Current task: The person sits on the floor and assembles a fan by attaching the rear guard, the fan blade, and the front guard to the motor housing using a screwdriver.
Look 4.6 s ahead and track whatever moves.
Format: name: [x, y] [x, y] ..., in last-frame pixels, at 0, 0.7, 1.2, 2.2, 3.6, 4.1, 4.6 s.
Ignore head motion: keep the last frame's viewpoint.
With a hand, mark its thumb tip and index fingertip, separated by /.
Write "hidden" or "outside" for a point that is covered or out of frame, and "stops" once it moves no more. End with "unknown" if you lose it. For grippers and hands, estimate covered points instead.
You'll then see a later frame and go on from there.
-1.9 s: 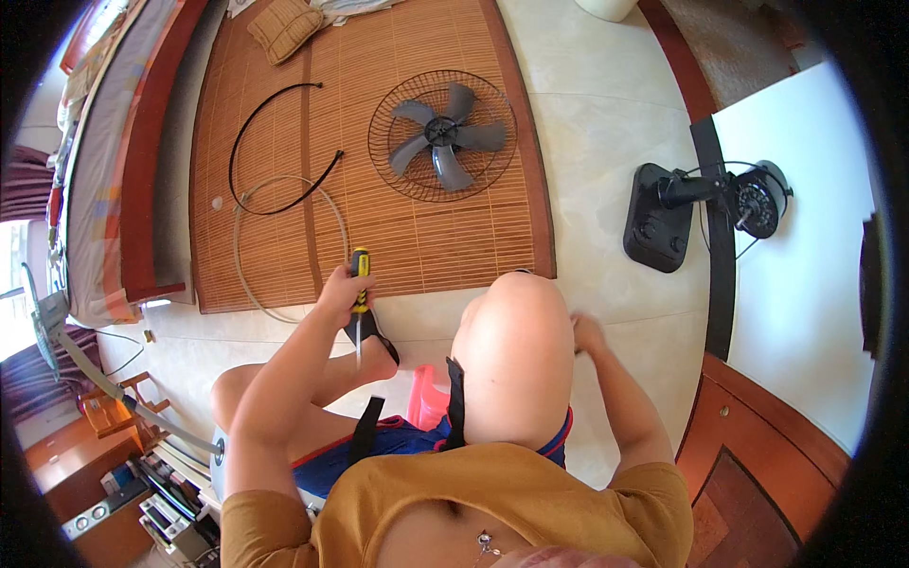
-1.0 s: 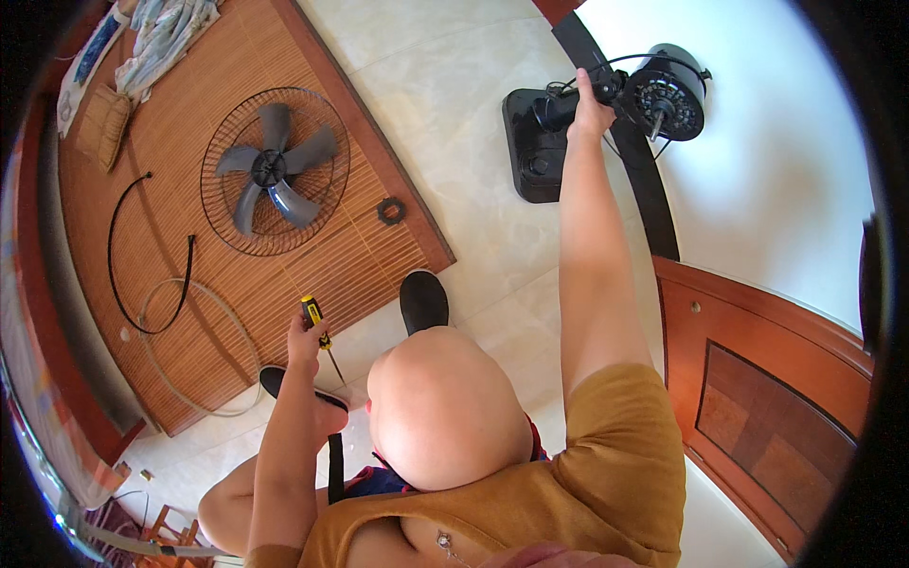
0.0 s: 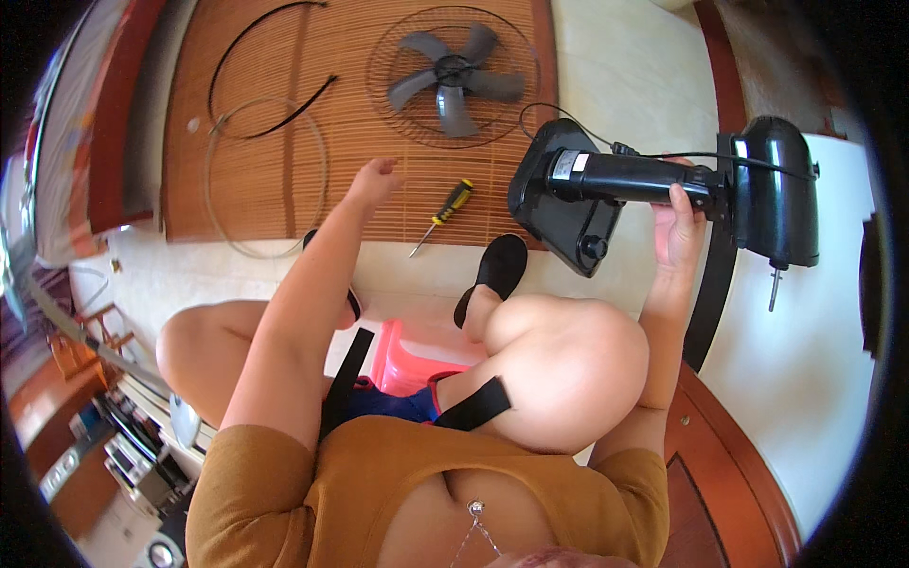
black fan body with motor and base: [668, 185] [263, 279] [258, 329] [296, 322] [253, 331] [253, 292] [262, 316]
left hand: [399, 177]/[388, 158] [193, 310]/[153, 260] [192, 345]/[170, 324] [235, 337]/[214, 289] [242, 366]/[219, 366] [254, 328]/[243, 312] [253, 340]/[250, 322]
right hand: [672, 189]/[678, 159] [272, 313]/[245, 249] [268, 357]/[240, 304] [264, 321]/[248, 304] [282, 352]/[231, 322] [272, 315]/[244, 286] [302, 328]/[280, 326]

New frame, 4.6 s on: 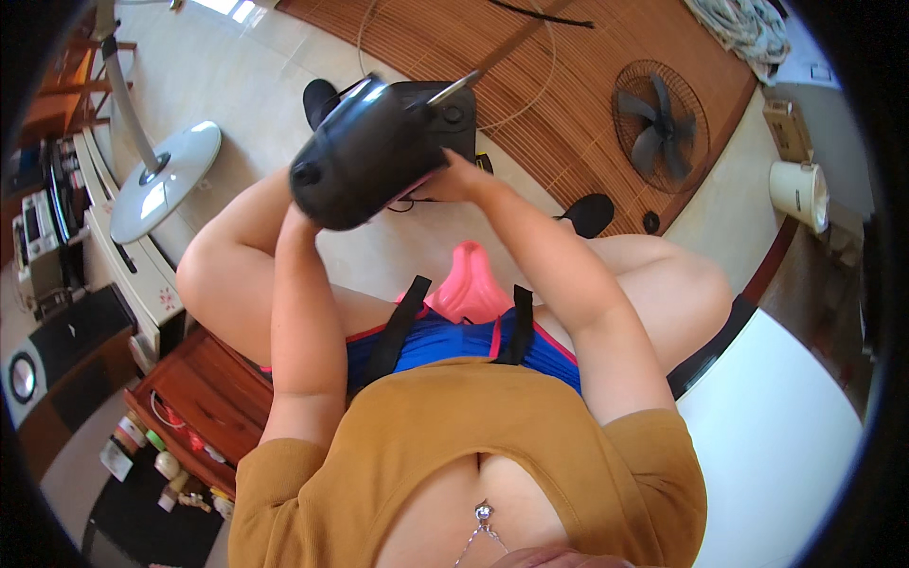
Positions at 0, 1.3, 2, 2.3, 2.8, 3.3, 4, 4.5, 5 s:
black fan body with motor and base: [391, 149] [405, 230] [420, 217] [441, 218] [445, 208] [453, 215] [424, 208] [442, 205] [441, 212]
thin gray rim ring: [457, 50] [453, 54] [513, 31] stops
black wire rear guard: [660, 126] [660, 126] [660, 126] [660, 126] [660, 126] [660, 126] [660, 126] [659, 122] [629, 133]
gray five-blade propeller: [665, 126] [665, 126] [665, 126] [665, 126] [665, 126] [665, 126] [665, 126] [665, 126] [636, 133]
wire front guard with solid hub: [660, 126] [660, 126] [660, 126] [660, 126] [660, 126] [660, 126] [660, 126] [660, 126] [631, 133]
left hand: [369, 164]/[375, 143] [395, 272]/[389, 230] [396, 242]/[390, 204] [423, 236]/[416, 181] [431, 263]/[435, 169] [423, 273]/[413, 174] [403, 286]/[410, 169] [397, 269]/[420, 173] [407, 272]/[429, 174]
right hand: [415, 194]/[390, 174] [501, 168]/[486, 154] [545, 127]/[548, 109] [526, 148]/[530, 133] [530, 155]/[534, 151] [627, 182]/[633, 190] [606, 189]/[610, 191] [607, 144]/[626, 138] [570, 129]/[572, 134]

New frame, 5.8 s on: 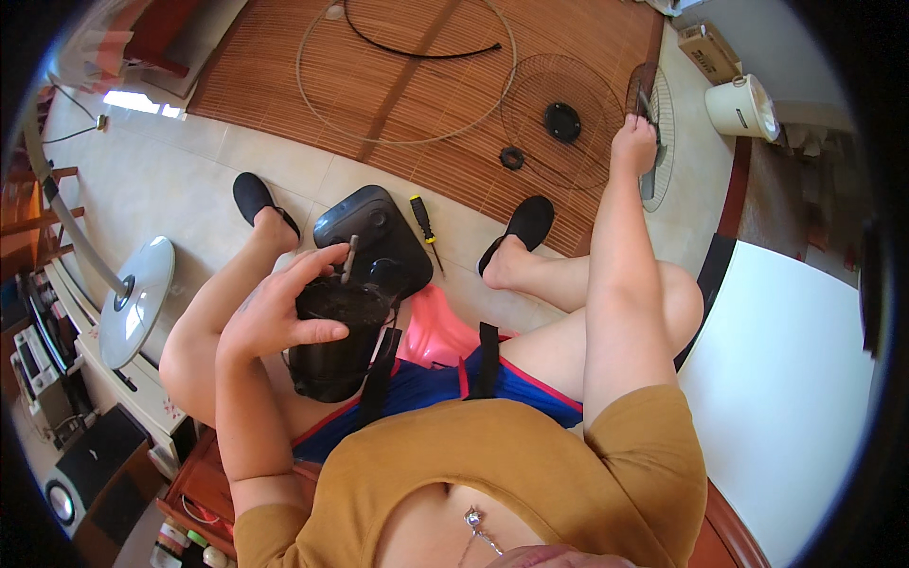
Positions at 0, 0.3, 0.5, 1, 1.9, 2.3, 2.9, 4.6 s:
black wire rear guard: [649, 136] [642, 191] [640, 194] [634, 178] [634, 178] [634, 178] [634, 178] [320, 229]
gray five-blade propeller: [648, 136] [645, 193] [642, 196] [641, 179] [641, 179] [638, 175] [602, 77] [544, 88]
left hand: [347, 337]/[343, 250] [343, 341]/[342, 249] [336, 350]/[335, 248] [331, 349]/[335, 245] [328, 351]/[340, 249] [319, 361]/[337, 259] [319, 346]/[332, 244] [277, 267]/[247, 223]
right hand: [630, 115]/[630, 123] [622, 168]/[622, 173] [603, 178]/[611, 181] [503, 181]/[515, 165] [601, 164]/[608, 177] [592, 167]/[600, 186] [537, 102]/[541, 98] [489, 224]/[472, 219]

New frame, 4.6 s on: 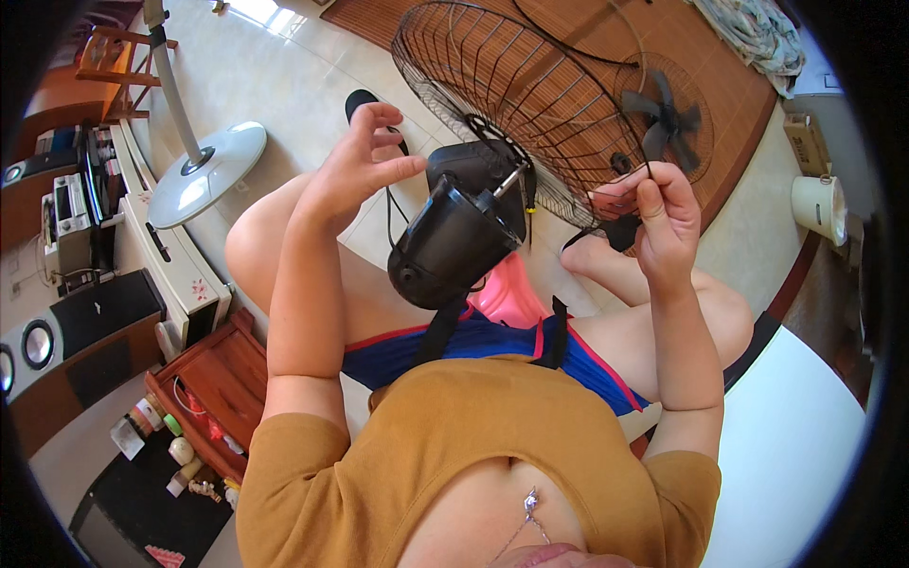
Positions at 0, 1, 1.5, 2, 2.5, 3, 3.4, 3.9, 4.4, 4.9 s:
black plastic lock nut: [621, 163] [621, 163] [615, 166] [528, 131] [492, 177] [471, 188] [471, 199] [468, 186] [503, 161] [486, 166]
black wire rear guard: [508, 128] [491, 194] [475, 191] [466, 180] [453, 175] [451, 180] [457, 185] [449, 178] [439, 171] [436, 166]
left hand: [423, 158]/[395, 114] [463, 228]/[428, 109] [439, 274]/[356, 195] [456, 257]/[354, 186] [447, 252]/[356, 191] [436, 278]/[361, 197] [429, 274]/[357, 196] unknown
right hand: [644, 185]/[630, 177] [571, 279]/[561, 274] [614, 176]/[619, 157] [528, 140]/[508, 113] [503, 195]/[482, 169] [489, 215]/[476, 172] [481, 224]/[454, 181] [481, 204]/[457, 161] [517, 184]/[484, 132] [509, 189]/[468, 103]

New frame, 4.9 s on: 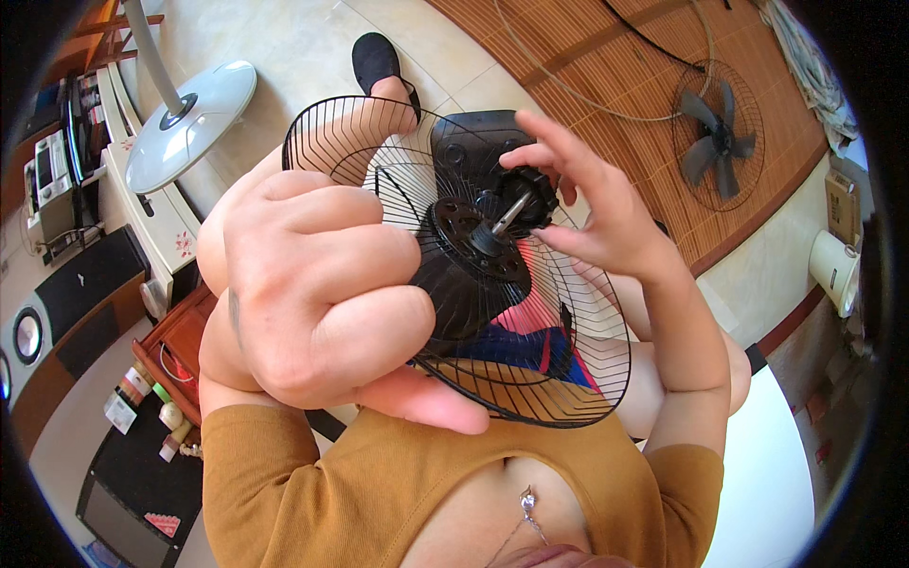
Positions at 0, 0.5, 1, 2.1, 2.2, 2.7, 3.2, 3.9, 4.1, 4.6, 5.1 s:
black plastic lock nut: [525, 197] [505, 236] [504, 231] [500, 235] [500, 238] [496, 247] [502, 238] [501, 236] [501, 243] [500, 235] [499, 233]
black wire rear guard: [469, 251] [482, 249] [477, 250] [479, 272] [475, 273] [464, 283] [478, 281] [481, 280] [489, 283] [497, 288] [499, 291]
left hand: [470, 377]/[348, 327] [470, 385]/[348, 327] [461, 384]/[355, 338] [459, 432]/[365, 341] [461, 426]/[365, 336] [452, 432]/[359, 342] [453, 431]/[357, 341] [450, 428]/[355, 326] [447, 437]/[357, 328] [462, 407]/[357, 329] [469, 404]/[354, 320]
right hand: [546, 226]/[523, 112] [525, 275]/[479, 204] [521, 278]/[480, 200] [525, 259]/[484, 199] [532, 255]/[487, 207] [525, 264]/[491, 222] [523, 264]/[488, 197] [485, 188]/[490, 163] [507, 274]/[478, 225] [498, 245]/[495, 205] [502, 242]/[477, 177]

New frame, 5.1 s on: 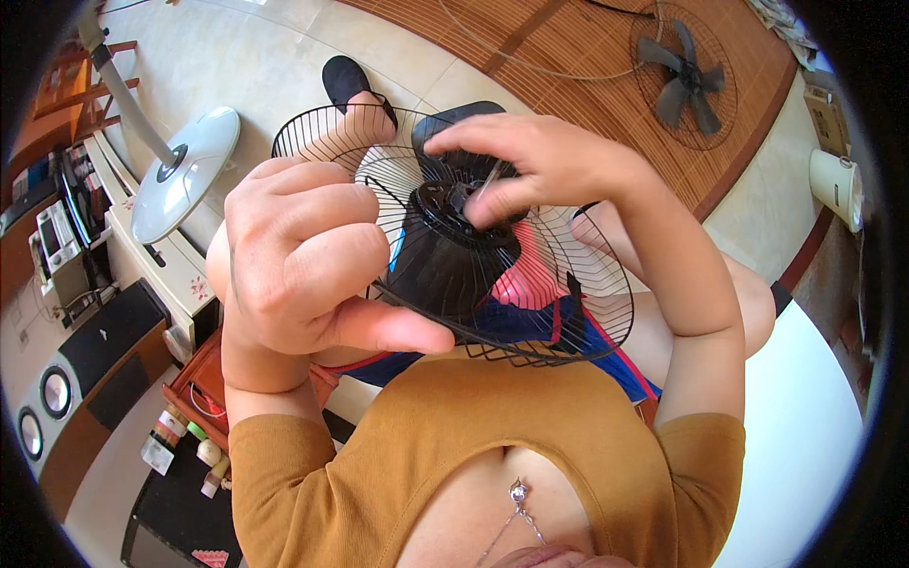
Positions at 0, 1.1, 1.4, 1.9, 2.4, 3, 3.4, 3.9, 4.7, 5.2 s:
black fan body with motor and base: [452, 227] [463, 236] [448, 200] [427, 182] [414, 185] [423, 186] [426, 191] [435, 188] [427, 187] [410, 195]
black plastic lock nut: [479, 203] [493, 140] [506, 134] [462, 145] hidden hidden hidden hidden hidden hidden
black wire rear guard: [457, 224] [508, 171] [500, 156] [443, 150] [456, 147] [533, 142] [531, 152] [528, 152] [525, 157] [515, 143]
left hand: [456, 343]/[332, 273] [430, 278]/[362, 183] [400, 244]/[364, 135] [372, 239]/[343, 132] [376, 233]/[350, 127] [401, 219]/[373, 115] [417, 217]/[391, 111] [429, 207]/[406, 102] [413, 214]/[393, 108] [395, 232]/[363, 131]
right hand: [477, 205]/[442, 153] [485, 163]/[488, 153] [500, 140]/[497, 136] [482, 191]/[456, 120] [472, 161]/[474, 127] [504, 153]/[485, 106] [509, 174]/[481, 113] [513, 165]/[482, 104] [476, 184]/[456, 122] [480, 151]/[487, 130]

